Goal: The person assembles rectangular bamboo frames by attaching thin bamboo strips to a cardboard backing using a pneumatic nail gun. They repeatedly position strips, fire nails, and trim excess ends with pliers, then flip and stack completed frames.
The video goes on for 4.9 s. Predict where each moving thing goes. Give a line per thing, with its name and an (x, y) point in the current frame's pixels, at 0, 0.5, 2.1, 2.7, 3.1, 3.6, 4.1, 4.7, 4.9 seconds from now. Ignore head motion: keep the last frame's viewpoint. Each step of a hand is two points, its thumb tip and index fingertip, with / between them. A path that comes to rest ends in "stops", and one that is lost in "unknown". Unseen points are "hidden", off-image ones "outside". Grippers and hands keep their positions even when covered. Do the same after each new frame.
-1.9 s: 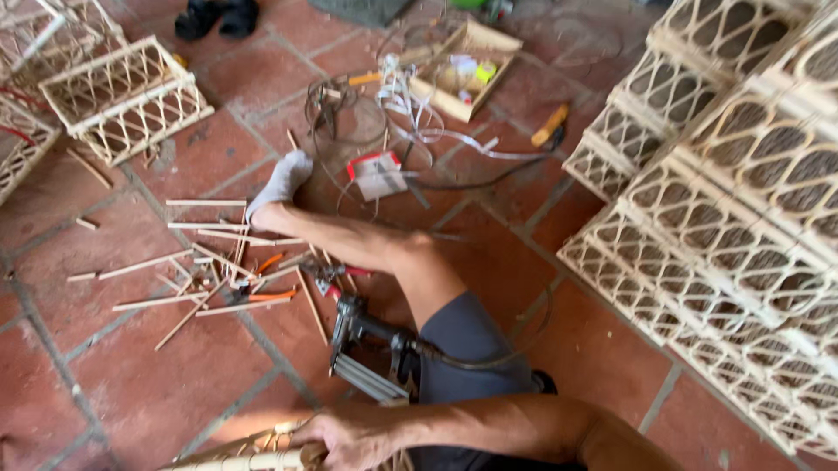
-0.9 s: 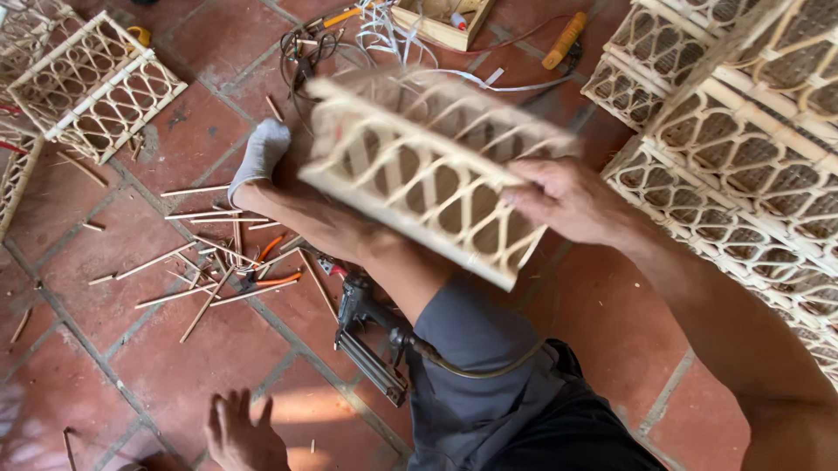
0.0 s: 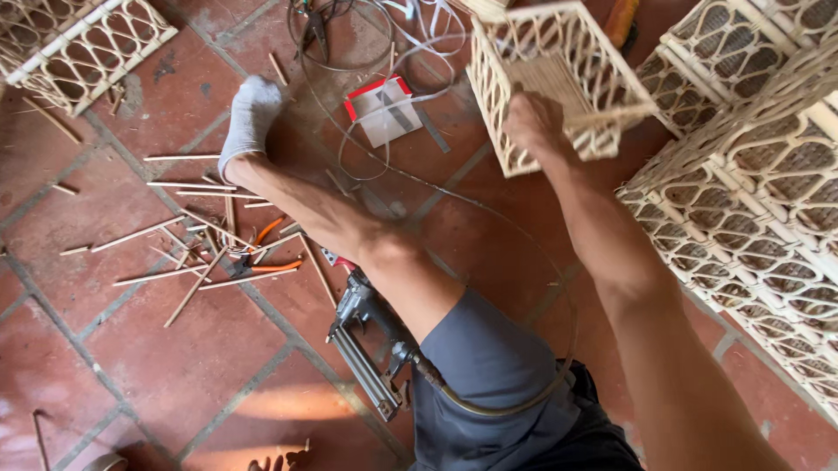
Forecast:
rattan lattice basket with woven bottom: (557, 85) (601, 114) hidden hidden hidden hidden hidden hidden hidden
rectangular bamboo lattice frame: hidden hidden outside outside outside (212, 416) (216, 415) outside outside
brown backing board with woven face: hidden hidden hidden outside outside outside outside outside (139, 446)
left hand: (280, 419)/(276, 417) (283, 407)/(278, 404) outside outside outside outside outside outside outside
right hand: (508, 115)/(515, 104) (595, 171)/(603, 163) (417, 177)/(416, 159) (331, 301)/(321, 292) (192, 392)/(182, 394) (280, 360)/(277, 348) (267, 364)/(260, 352) outside/(172, 449) (211, 386)/(175, 369)

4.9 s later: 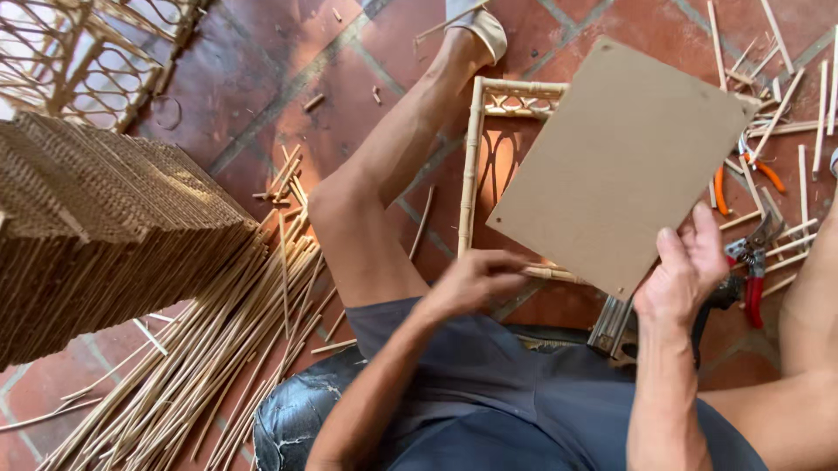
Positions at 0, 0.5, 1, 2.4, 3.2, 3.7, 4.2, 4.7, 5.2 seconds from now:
rectangular bamboo lattice frame: (543, 181) (546, 173) (545, 182) (547, 194) (559, 181) (553, 188) (543, 195) (545, 198) (547, 180)
brown backing board with woven face: (622, 167) (547, 176) (542, 185) (542, 199) (549, 196) (546, 201) (535, 203) (537, 204) (546, 196)
left hand: (522, 281)/(528, 269) (481, 170)/(473, 147) (480, 185)/(472, 154) (486, 182)/(473, 153) (584, 203)/(569, 146) (579, 210)/(566, 157) (572, 212)/(562, 160) (571, 211)/(562, 157) (582, 204)/(572, 152)
right hand: (661, 227)/(685, 189) (606, 206)/(616, 175) (598, 215)/(613, 192) (592, 223)/(612, 189) (600, 230)/(614, 197) (598, 231)/(614, 197) (663, 317)/(663, 295) (681, 318)/(673, 288) unknown

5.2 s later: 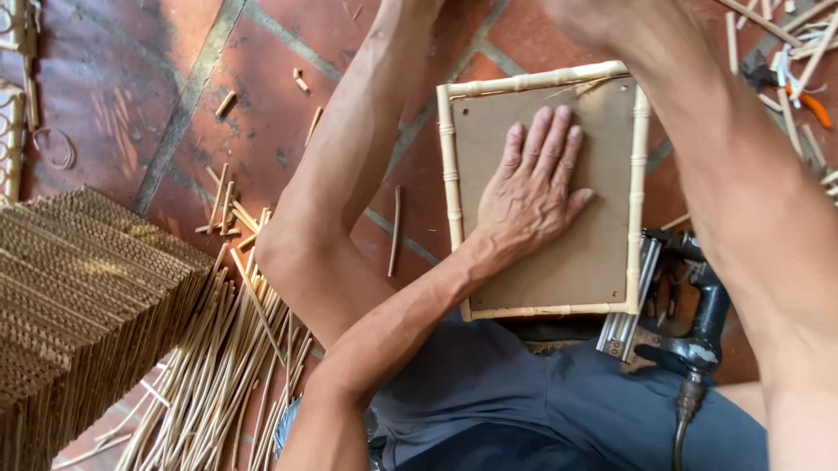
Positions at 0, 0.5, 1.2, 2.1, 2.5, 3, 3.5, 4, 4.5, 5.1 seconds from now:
rectangular bamboo lattice frame: (545, 194) (545, 197) (527, 197) (530, 208) (523, 201) (530, 197) (532, 202) (523, 206) (522, 219) (530, 202)
brown backing board with woven face: (545, 196) (545, 200) (526, 199) (530, 208) (523, 201) (530, 200) (531, 205) (522, 209) (522, 221) (529, 205)
left hand: (589, 192)/(572, 124) (583, 200)/(571, 133) (544, 183)/(555, 140) (544, 198)/(563, 166) (541, 189)/(560, 159) (555, 174)/(548, 153) (552, 159)/(547, 120) (514, 156)/(512, 149) (535, 150)/(538, 136) (553, 140)/(535, 96)

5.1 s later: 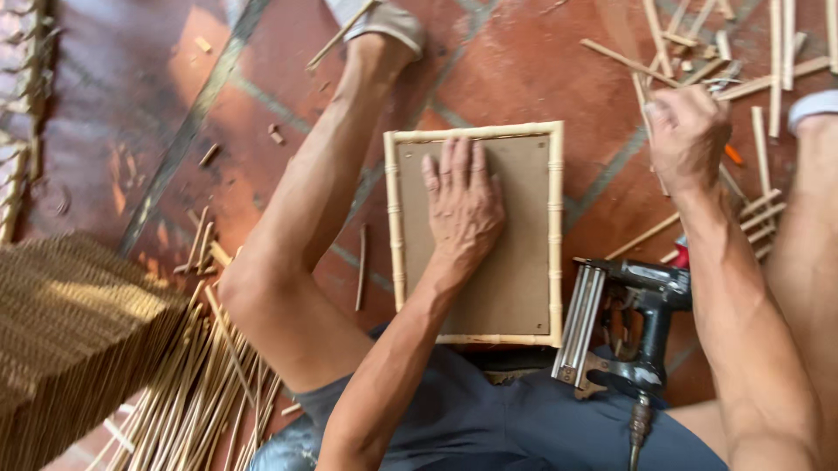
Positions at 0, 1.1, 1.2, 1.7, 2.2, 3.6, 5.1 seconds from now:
black pneumatic nail gun: (628, 314) (628, 314) (628, 314) (630, 322) (600, 243) (528, 220) (411, 216)
thin bamboo strip: (651, 133) (474, 143) stops
left hand: (493, 179)/(473, 143) (502, 178)/(488, 132) (502, 180)/(487, 135) (498, 178)/(485, 136) (498, 178)/(486, 135) (456, 188)/(453, 130) (419, 180)/(401, 131)
right hand: (651, 107)/(650, 101) (580, 147)/(585, 138) (644, 181)/(646, 172) (639, 309)/(630, 301) (600, 239)/(589, 213) (550, 221)/(537, 196) (475, 212)/(457, 186)

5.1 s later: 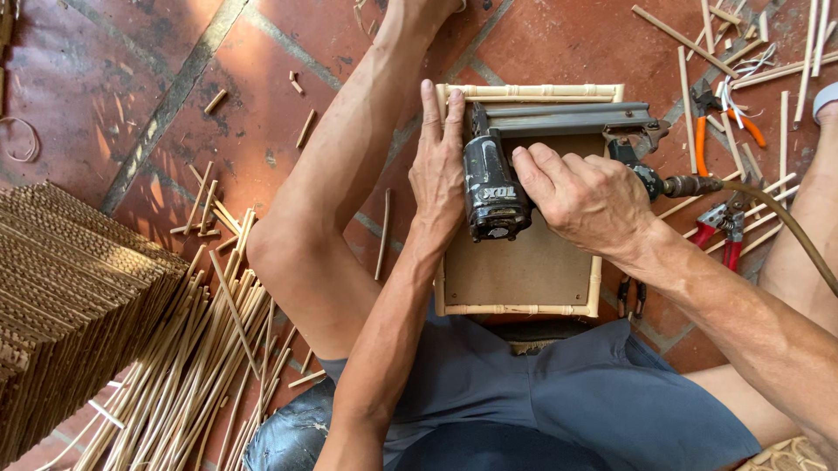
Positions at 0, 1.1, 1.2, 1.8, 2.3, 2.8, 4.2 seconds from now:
rectangular bamboo lattice frame: (524, 200) (517, 201) (516, 202) (512, 202) (599, 208) (504, 204) (501, 224)
brown backing board with woven face: (524, 205) (517, 203) (515, 204) (512, 205) (599, 208) (504, 204) (501, 224)
black pneumatic nail gun: (550, 160) (661, 313) (650, 305) (642, 309) stops
thin bamboo strip: (529, 101) (526, 101) (526, 102) (515, 105) (676, 298) (512, 308) (504, 332)
left hand: (462, 142)/(454, 86) (442, 137)/(420, 114) (444, 172)/(414, 144) (502, 302)/(514, 305) (476, 136)/(462, 145) (491, 113)/(485, 88) (513, 148)/(503, 135)
right hand: (541, 174)/(527, 145) (671, 299)/(658, 294) (656, 293)/(645, 292) (511, 125)/(528, 82) (635, 316)/(693, 283) (539, 295)/(538, 294) (489, 180)/(485, 197)

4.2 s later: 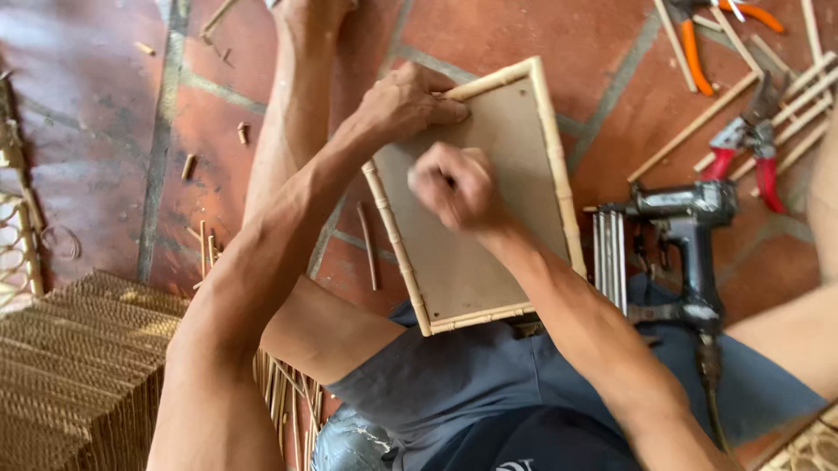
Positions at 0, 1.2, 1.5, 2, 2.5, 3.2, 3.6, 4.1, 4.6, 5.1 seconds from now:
rectangular bamboo lattice frame: (474, 199) (482, 190) (482, 183) (481, 190) (473, 197) (473, 193) stops
black pneumatic nail gun: (665, 246) (665, 246) (665, 246) (665, 246) (665, 246) (720, 204) (608, 144) (605, 137) (562, 143) (517, 148)
thin bamboo strip: (500, 313) (497, 298) (494, 294) (496, 297) (495, 307) (497, 305) (499, 303) (499, 302) (498, 304) (492, 306)
thin bamboo strip: hidden outside (449, 85) (449, 84) (457, 93) (457, 90) stops
left hand: (460, 116)/(451, 103) (478, 113)/(473, 100) (487, 106)/(467, 90) (484, 105)/(455, 68) (485, 111)/(471, 76) (481, 117)/(483, 73) (484, 116)/(492, 67) (487, 114)/(492, 64) (465, 108)/(430, 59) (423, 114)/(377, 68)
right hand: (418, 167)/(425, 185) (625, 41)/(628, 40) (495, 79)/(501, 74) (485, 72)/(495, 72) (719, 117)/(733, 131) (701, 248)/(713, 199) (617, 159)/(598, 126) (603, 155)/(588, 123) (562, 161)/(541, 133) (521, 166)/(496, 137)

